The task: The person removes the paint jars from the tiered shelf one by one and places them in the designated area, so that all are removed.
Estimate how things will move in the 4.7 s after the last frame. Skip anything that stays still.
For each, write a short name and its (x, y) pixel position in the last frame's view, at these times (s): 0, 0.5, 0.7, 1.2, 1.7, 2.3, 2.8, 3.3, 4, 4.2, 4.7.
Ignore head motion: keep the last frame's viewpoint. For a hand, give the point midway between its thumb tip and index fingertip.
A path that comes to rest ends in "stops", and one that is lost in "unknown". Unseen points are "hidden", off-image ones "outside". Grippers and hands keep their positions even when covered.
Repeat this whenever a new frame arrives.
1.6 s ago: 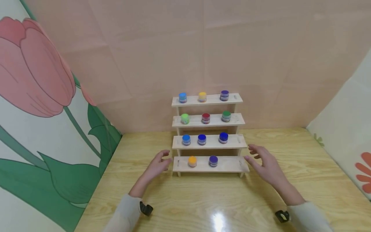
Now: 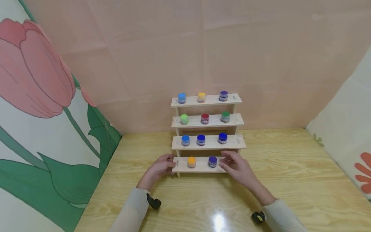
purple paint jar: (213, 162) (213, 162) (213, 162) (213, 161) (219, 161) (232, 161) (246, 162) (256, 159) (257, 151) (256, 149) (255, 148)
right hand: (228, 159) (220, 161) (218, 161) (218, 161) (223, 162) (237, 162) (250, 162) (261, 158) (262, 150) (261, 147) (259, 147)

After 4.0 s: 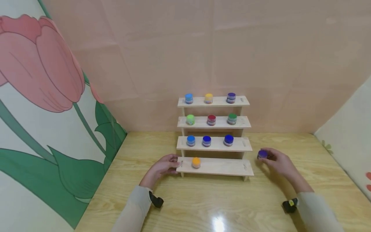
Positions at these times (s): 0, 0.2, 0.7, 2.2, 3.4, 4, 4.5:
right hand: (268, 154) (267, 151) (265, 150) (266, 150) (228, 157) (216, 159) (209, 160)

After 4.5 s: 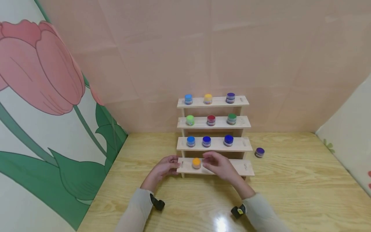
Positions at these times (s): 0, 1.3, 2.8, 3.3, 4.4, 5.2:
orange paint jar: (196, 163) (197, 163) (225, 162) (243, 163) (270, 156) (272, 151)
right hand: (210, 161) (200, 162) (230, 162) (246, 163) (274, 154) (276, 149)

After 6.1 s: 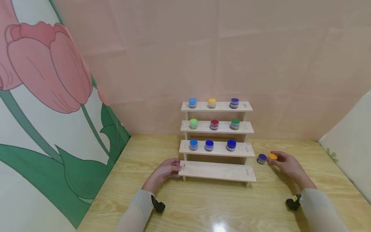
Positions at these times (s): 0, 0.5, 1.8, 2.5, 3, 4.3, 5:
right hand: (276, 156) (277, 155) (259, 143) (246, 143) (241, 142) (236, 144) (243, 143)

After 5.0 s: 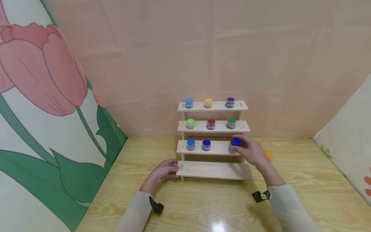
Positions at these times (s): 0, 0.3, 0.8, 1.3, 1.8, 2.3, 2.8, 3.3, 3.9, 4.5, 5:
dark blue paint jar: (235, 143) (238, 143) (247, 144) (261, 148) (270, 150) (276, 152) (281, 154) (282, 155) stops
right hand: (239, 142) (242, 141) (251, 143) (266, 146) (275, 148) (281, 149) (286, 151) (287, 152) (285, 153) (288, 149) (280, 141)

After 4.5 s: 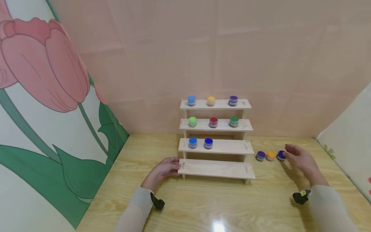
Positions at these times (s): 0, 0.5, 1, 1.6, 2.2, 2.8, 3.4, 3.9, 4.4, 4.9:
dark blue paint jar: (208, 143) (208, 143) (208, 143) (208, 143) (208, 143) (208, 143) (208, 143) (208, 143) (209, 144) (227, 145)
right hand: (290, 149) (283, 140) (268, 141) (250, 141) (236, 140) (225, 141) (217, 141) (213, 142) (215, 142) (231, 143)

